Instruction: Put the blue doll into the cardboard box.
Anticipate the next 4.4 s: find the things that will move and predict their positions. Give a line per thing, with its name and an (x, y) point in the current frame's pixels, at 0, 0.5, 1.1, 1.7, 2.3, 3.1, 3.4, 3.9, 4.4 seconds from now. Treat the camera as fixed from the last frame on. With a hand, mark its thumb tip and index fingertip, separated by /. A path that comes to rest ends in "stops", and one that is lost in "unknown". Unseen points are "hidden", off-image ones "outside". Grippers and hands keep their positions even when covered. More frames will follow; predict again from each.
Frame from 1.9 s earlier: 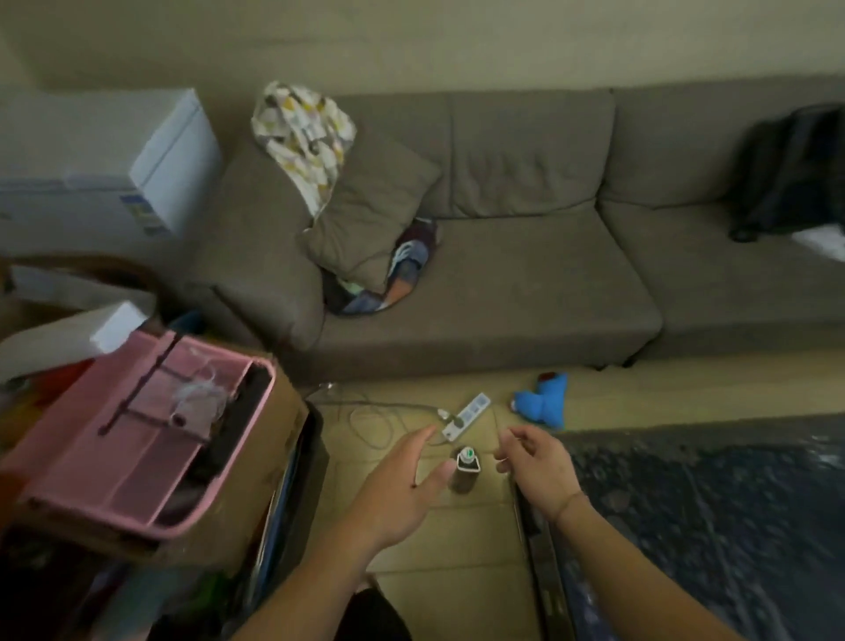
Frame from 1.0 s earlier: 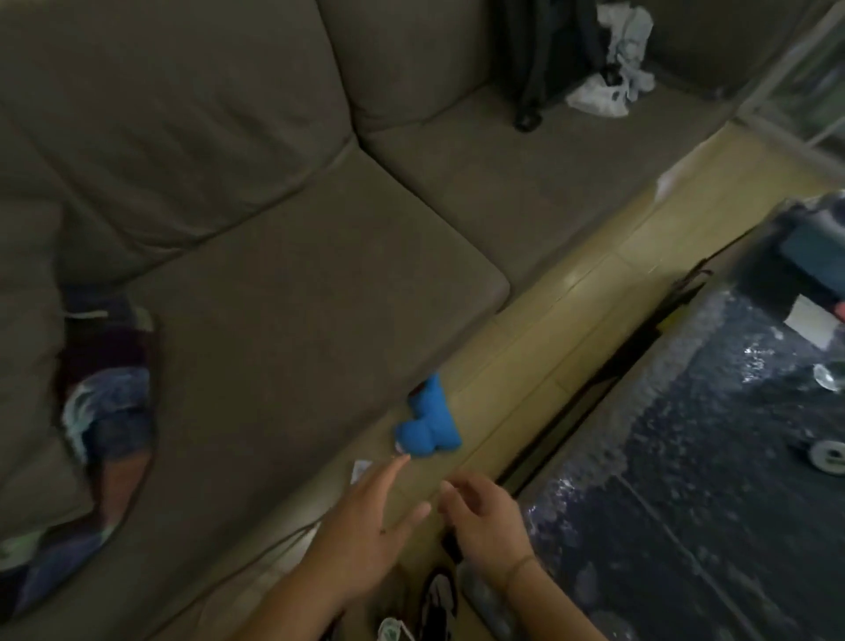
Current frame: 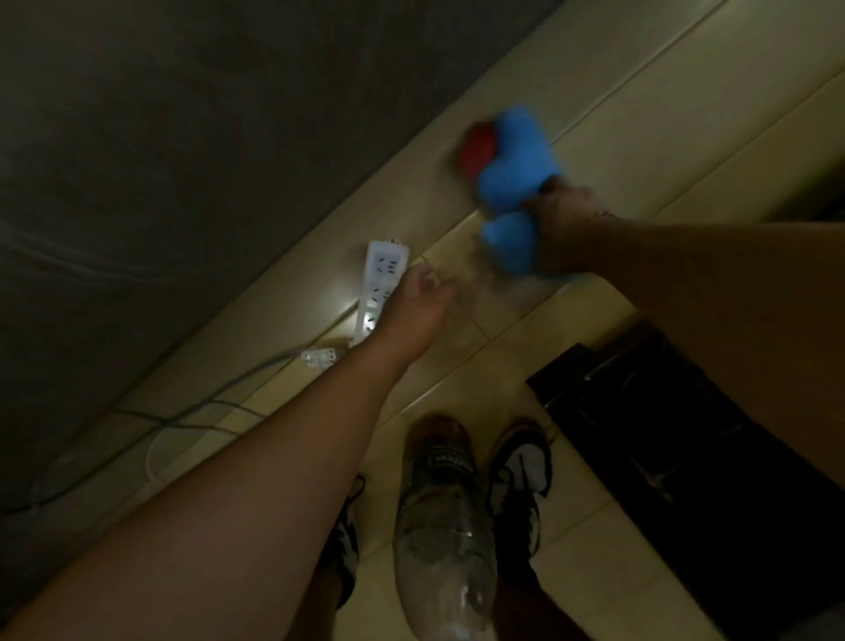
blue plush doll with red tail: (518, 185) hidden hidden hidden hidden hidden outside outside outside

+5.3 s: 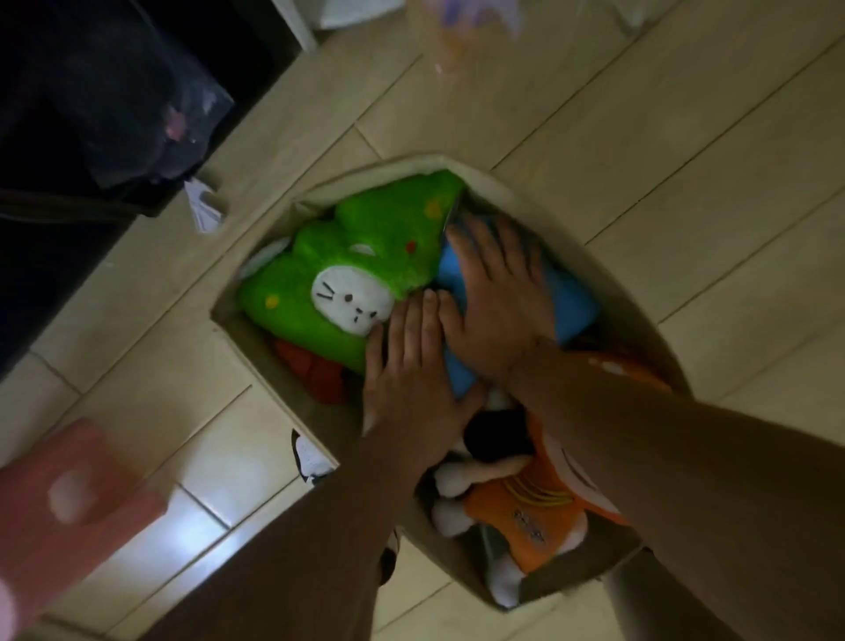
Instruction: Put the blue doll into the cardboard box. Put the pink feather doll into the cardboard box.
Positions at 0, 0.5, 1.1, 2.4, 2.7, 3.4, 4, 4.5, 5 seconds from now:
pink and orange feather doll: (459, 24) (459, 24) (459, 24) hidden hidden hidden outside outside hidden
left hand: (493, 374)/(434, 299) (512, 422)/(515, 333) (532, 243)/(505, 161) unknown
right hand: (440, 290)/(456, 231) (525, 388)/(554, 325) (580, 123)/(572, 100) unknown

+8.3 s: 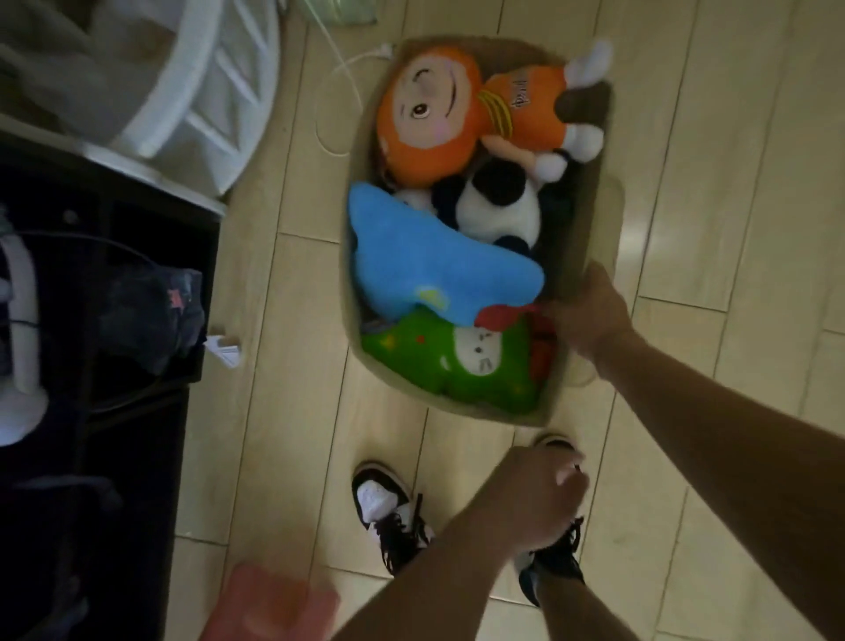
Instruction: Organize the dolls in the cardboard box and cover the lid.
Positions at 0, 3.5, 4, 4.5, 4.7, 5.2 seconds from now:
blue fabric storage box with lid: (478, 231) (598, 290) (585, 287) (606, 311) (676, 381) outside
left hand: (581, 466)/(582, 450) (475, 334)/(473, 362) (509, 301)/(462, 268) (553, 294)/(521, 274) (620, 330)/(598, 311) outside
right hand: (528, 292)/(570, 258) outside (719, 344)/(764, 330) (784, 358)/(772, 339) outside/(833, 439) outside

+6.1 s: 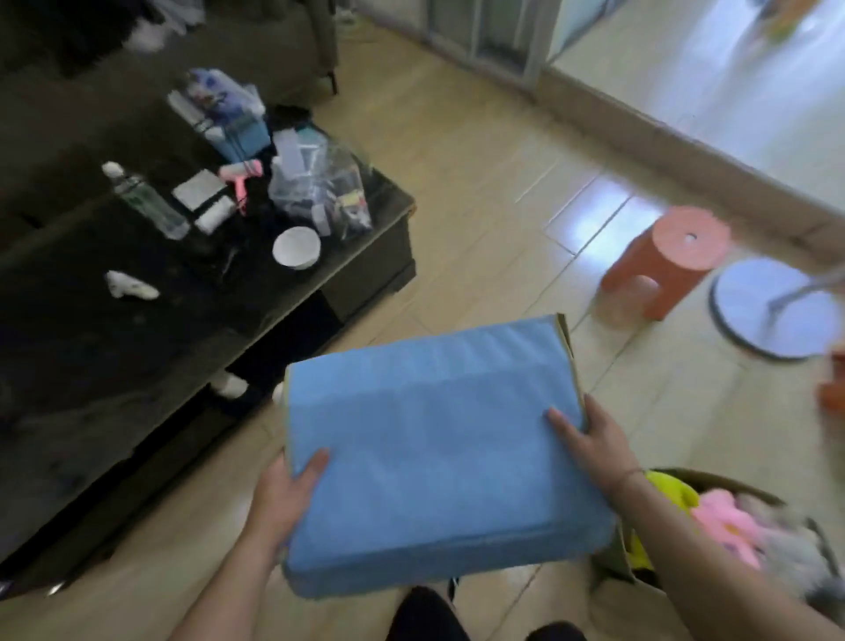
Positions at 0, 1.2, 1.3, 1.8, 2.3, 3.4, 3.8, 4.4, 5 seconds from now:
blue fabric storage box with lid: (438, 456) (833, 344) outside outside outside outside outside outside outside
left hand: (328, 449)/(323, 455) outside outside outside outside outside outside outside outside
right hand: (546, 410)/(553, 405) outside outside outside outside outside outside outside outside

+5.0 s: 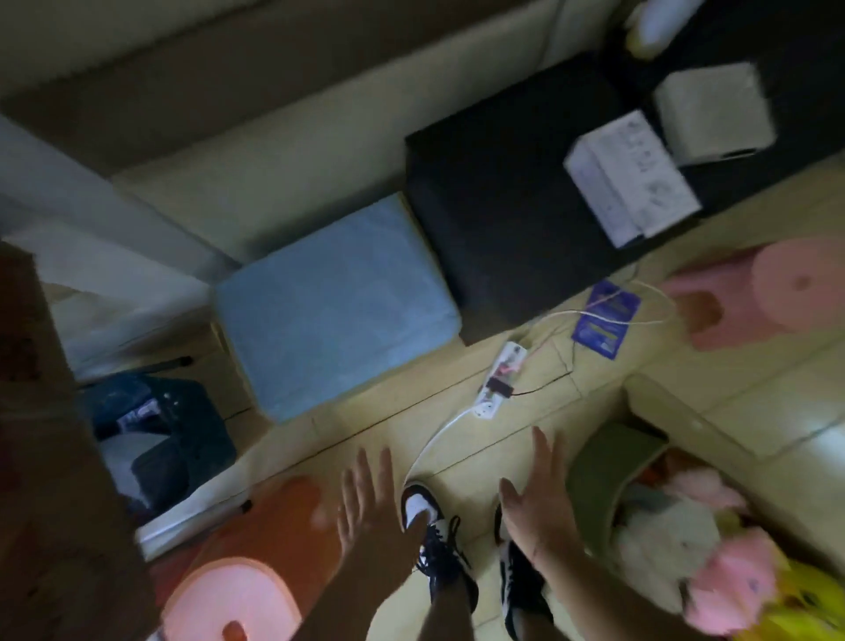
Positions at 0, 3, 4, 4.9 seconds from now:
green fabric storage box with lid: (706, 535) (655, 536) (674, 576) (436, 483)
left hand: (430, 499)/(375, 445) (652, 520)/(629, 487) (689, 543)/(628, 518) (252, 588)/(210, 610)
right hand: (504, 477)/(538, 423) outside outside (563, 440)/(552, 420)

